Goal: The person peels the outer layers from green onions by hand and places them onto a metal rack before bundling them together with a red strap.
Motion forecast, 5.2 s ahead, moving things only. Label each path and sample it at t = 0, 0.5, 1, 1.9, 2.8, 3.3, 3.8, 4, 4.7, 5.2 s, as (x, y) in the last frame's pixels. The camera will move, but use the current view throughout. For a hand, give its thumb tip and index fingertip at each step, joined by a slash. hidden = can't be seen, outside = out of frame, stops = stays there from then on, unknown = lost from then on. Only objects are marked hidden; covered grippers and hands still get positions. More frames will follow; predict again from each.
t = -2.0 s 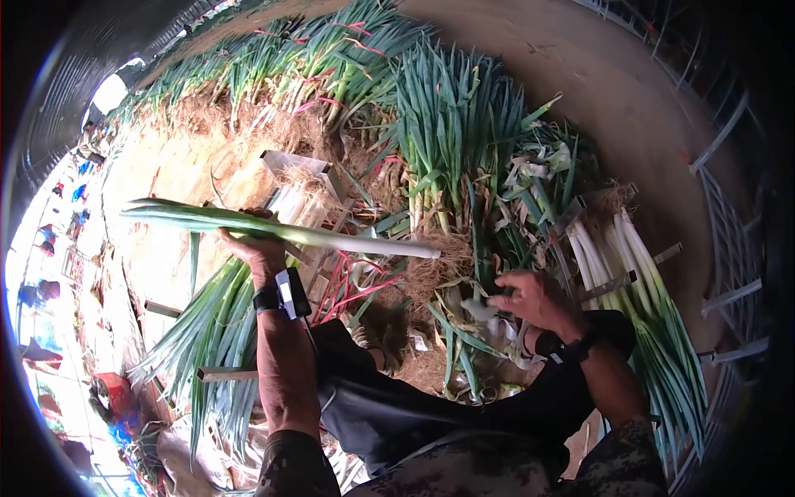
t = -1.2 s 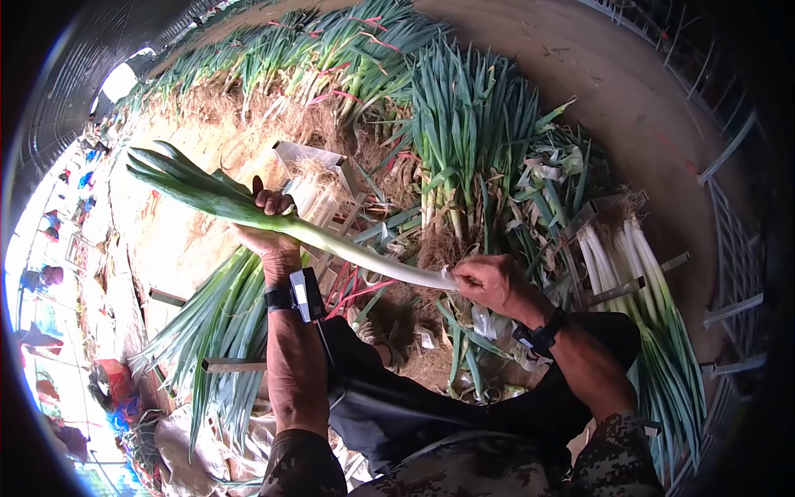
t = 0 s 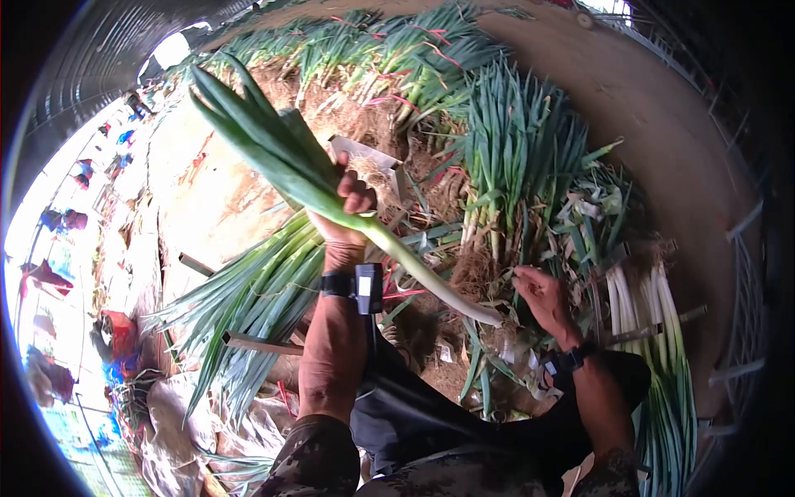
large green onion with long white stalk: (348, 215) (401, 212) (430, 230) (490, 209) (490, 214) (489, 217) (436, 192) (410, 196) (346, 196) (352, 199)
long green onion leaf: hidden hidden hidden hidden hidden (526, 127) (602, 136) (528, 190) (501, 261) (477, 256)
left hand: (305, 178)/(348, 157) (355, 174)/(404, 176) (390, 176)/(445, 173) (460, 182)/(492, 187) (497, 215)/(497, 205) (491, 211)/(496, 201) (428, 172)/(446, 178) (388, 168)/(417, 166) (295, 177)/(349, 158) (308, 179)/(357, 162)
right hand: (513, 288)/(517, 265) (450, 252)/(453, 227) (490, 206)/(484, 209) (490, 260)/(488, 246) (500, 244)/(498, 248) (512, 240)/(511, 251) (541, 242)/(523, 243) (556, 273)/(551, 279) (556, 293)/(558, 294) (505, 309)/(508, 297)

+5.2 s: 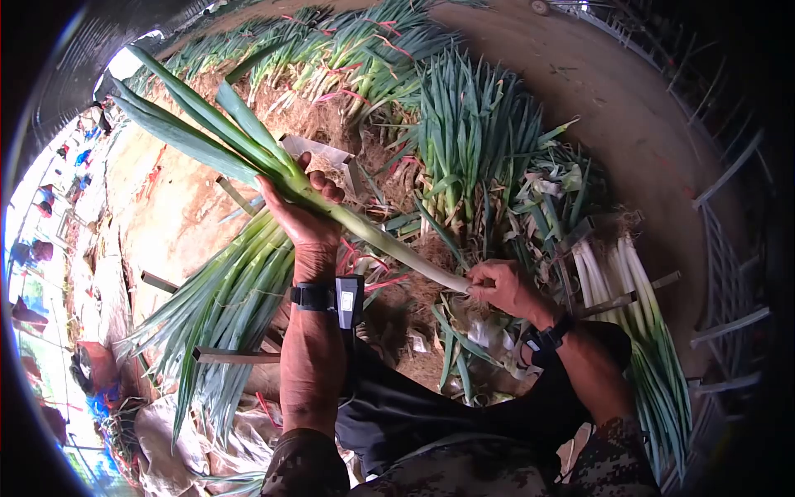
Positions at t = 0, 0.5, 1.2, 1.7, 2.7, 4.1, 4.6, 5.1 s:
large green onion with long white stalk: (304, 195) (303, 197) (339, 190) (346, 196) (345, 195) (300, 208) (266, 227) (278, 216)
left hand: (257, 179)/(307, 157) (261, 179)/(305, 164) (293, 170)/(334, 153) (301, 170)/(341, 156) (303, 175)/(343, 163) (256, 184)/(297, 157) (206, 213)/(237, 189) (231, 199)/(261, 195)
right hand: (472, 292)/(474, 281) (478, 334)/(480, 327) (438, 262)/(437, 252) (448, 259)/(448, 259) (429, 253)/(434, 246) (466, 282)/(468, 281) (512, 304)/(517, 297) (438, 292)/(433, 278)

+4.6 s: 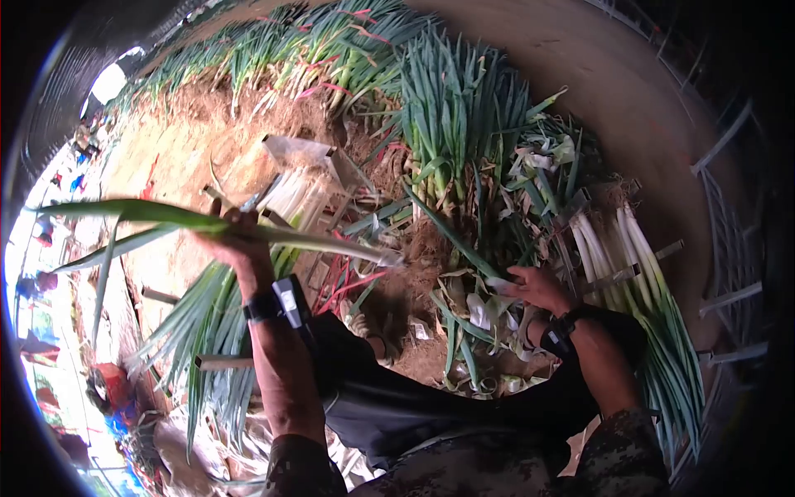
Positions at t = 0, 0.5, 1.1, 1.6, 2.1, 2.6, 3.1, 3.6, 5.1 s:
large green onion with long white stalk: (248, 231) (265, 216) (266, 219) (271, 214) (273, 218) (277, 217) (270, 216) (254, 224) (704, 271)
left hand: (188, 225)/(217, 197) (211, 208)/(239, 200) (219, 212)/(247, 200) (229, 200)/(252, 193) (231, 202)/(250, 193) (241, 204)/(262, 194) (228, 202)/(251, 185) (225, 196)/(242, 166) (421, 172)/(435, 185)
right hand: (508, 285)/(513, 277) (427, 279)/(421, 266) (504, 267)/(505, 264) (441, 289)/(437, 278) (438, 288)/(438, 280) (441, 289)/(440, 277) (447, 279)/(448, 286) (469, 280)/(465, 254) (703, 260)/(701, 253)

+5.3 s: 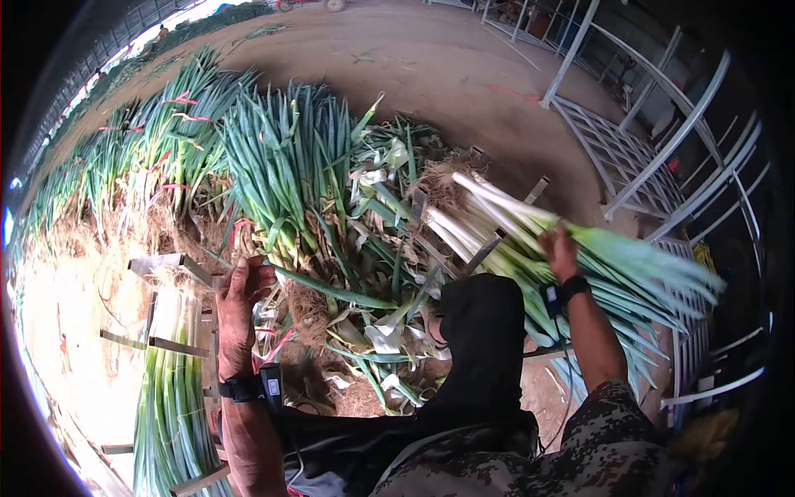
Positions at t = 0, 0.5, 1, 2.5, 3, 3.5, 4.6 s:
large green onion with long white stalk: (569, 234) (550, 242) stops
long green onion leaf: (333, 291) (333, 291) (333, 291) (329, 280) (333, 327) (370, 346) (370, 346)
unpeeled green onion with brown skin: hidden hidden hidden hidden hidden (331, 218) (331, 168)
left hand: (240, 260)/(260, 263) (260, 258)/(274, 259) (269, 261)/(278, 263) (310, 269)/(309, 268) (387, 332)/(372, 313) (361, 286)/(348, 275) (327, 215)/(337, 221)
right hand: (556, 222)/(550, 225) (532, 271)/(533, 255) (553, 269)/(546, 251) (381, 196)/(367, 192) (393, 192)/(382, 188) (401, 196)/(388, 194) (393, 179)/(379, 178)

